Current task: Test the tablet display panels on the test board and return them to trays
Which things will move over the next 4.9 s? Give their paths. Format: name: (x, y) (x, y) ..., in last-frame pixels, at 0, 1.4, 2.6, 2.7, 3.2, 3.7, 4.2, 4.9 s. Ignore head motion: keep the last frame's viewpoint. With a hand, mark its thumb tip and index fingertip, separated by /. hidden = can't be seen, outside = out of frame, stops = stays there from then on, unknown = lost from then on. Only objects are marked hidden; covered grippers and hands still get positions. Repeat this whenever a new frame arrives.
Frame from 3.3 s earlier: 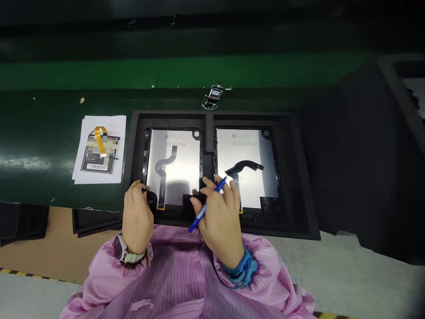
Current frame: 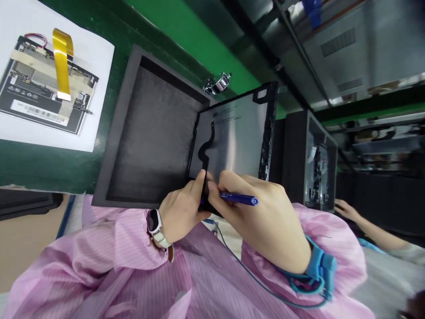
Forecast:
blue pen: (238, 198) (115, 167) (255, 194) (255, 193) (251, 201) (278, 211) (322, 234) (256, 189)
tablet display panel: (232, 146) (171, 135) (198, 143) stops
tablet display panel: (225, 157) (225, 157) (225, 157) (225, 157) (225, 157) (240, 156) (243, 138) (244, 140)
blue pen cap: hidden hidden hidden hidden hidden (213, 188) (275, 155) (271, 156)
right hand: (214, 181)/(221, 196) (122, 174)/(110, 168) (241, 180)/(243, 193) (242, 179)/(244, 193) (250, 189)/(244, 180) (268, 197)/(276, 183) (314, 227)/(320, 204) (261, 180)/(241, 189)

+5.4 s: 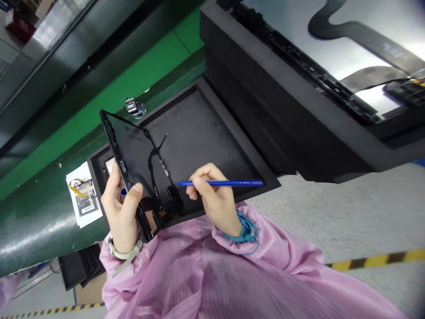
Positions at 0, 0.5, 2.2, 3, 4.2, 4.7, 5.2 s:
blue pen: (220, 183) (255, 194) (114, 172) hidden hidden hidden hidden
tablet display panel: (136, 170) (182, 148) (184, 159) stops
yellow flex cable of test board: (77, 189) (77, 189) (77, 189) (77, 189) (77, 189) (86, 191) (93, 191)
blue pen cap: (124, 192) (216, 160) hidden hidden hidden hidden hidden
left hand: (140, 183)/(131, 155) (229, 150)/(208, 131) (99, 210)/(131, 187) (148, 234)/(121, 210) (101, 196)/(86, 194) (92, 192)/(99, 188) (94, 191)/(100, 194)
right hand: (192, 177)/(191, 182) (225, 183)/(234, 159) (99, 183)/(109, 188) (137, 161)/(137, 152) (127, 190)/(123, 168) (111, 193)/(114, 196) (109, 198)/(117, 203)

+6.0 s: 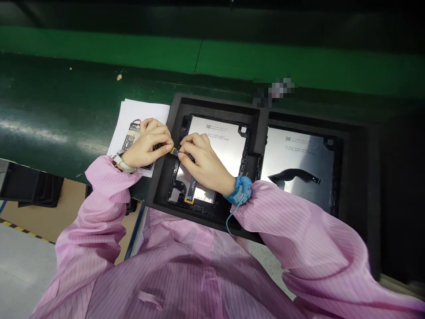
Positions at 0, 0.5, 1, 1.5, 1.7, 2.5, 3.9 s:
tablet display panel: (211, 165) (211, 165) (211, 165) (211, 165) (211, 165) (211, 165) (201, 152)
yellow flex cable of test board: (171, 149) (171, 148) (168, 146) (163, 140) (166, 127) stops
left hand: (177, 145)/(167, 152) (176, 145)/(168, 153) (180, 148)/(170, 152) (174, 141)/(168, 143) (124, 137)/(130, 138) (140, 165)/(147, 156) (155, 169)/(161, 165)
right hand: (181, 153)/(181, 161) (180, 152)/(181, 160) (180, 153)/(180, 160) (178, 151)/(175, 151) (198, 172)/(194, 158) (234, 210)/(236, 191) (214, 185)/(216, 144)

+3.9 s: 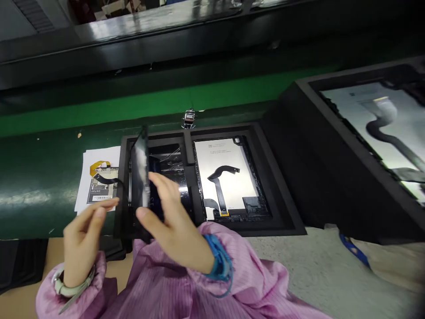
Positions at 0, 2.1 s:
left hand: (106, 205)/(116, 200) (112, 197)/(137, 176)
right hand: (137, 205)/(145, 174) (142, 212)/(136, 191)

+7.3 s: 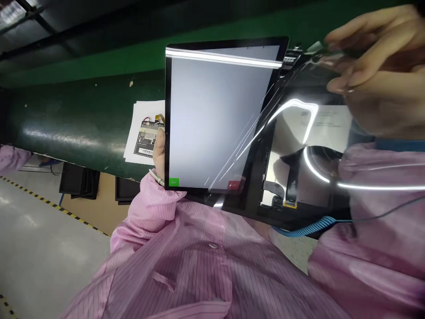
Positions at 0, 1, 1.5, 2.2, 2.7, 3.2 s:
tablet display panel: (216, 117) (203, 128) (208, 131) (196, 127) (167, 131) (186, 139)
clear protective film: (286, 142) (265, 143) hidden hidden hidden hidden
left hand: (158, 129)/(180, 118) (150, 134)/(172, 120) (153, 135)/(181, 124) (155, 130)/(175, 114) (147, 113)/(160, 108) (189, 118)/(196, 98)
right hand: (326, 86)/(342, 91) (312, 86)/(328, 94) (213, 146)/(291, 36) (216, 131)/(215, 96) (223, 106)/(219, 90) unknown

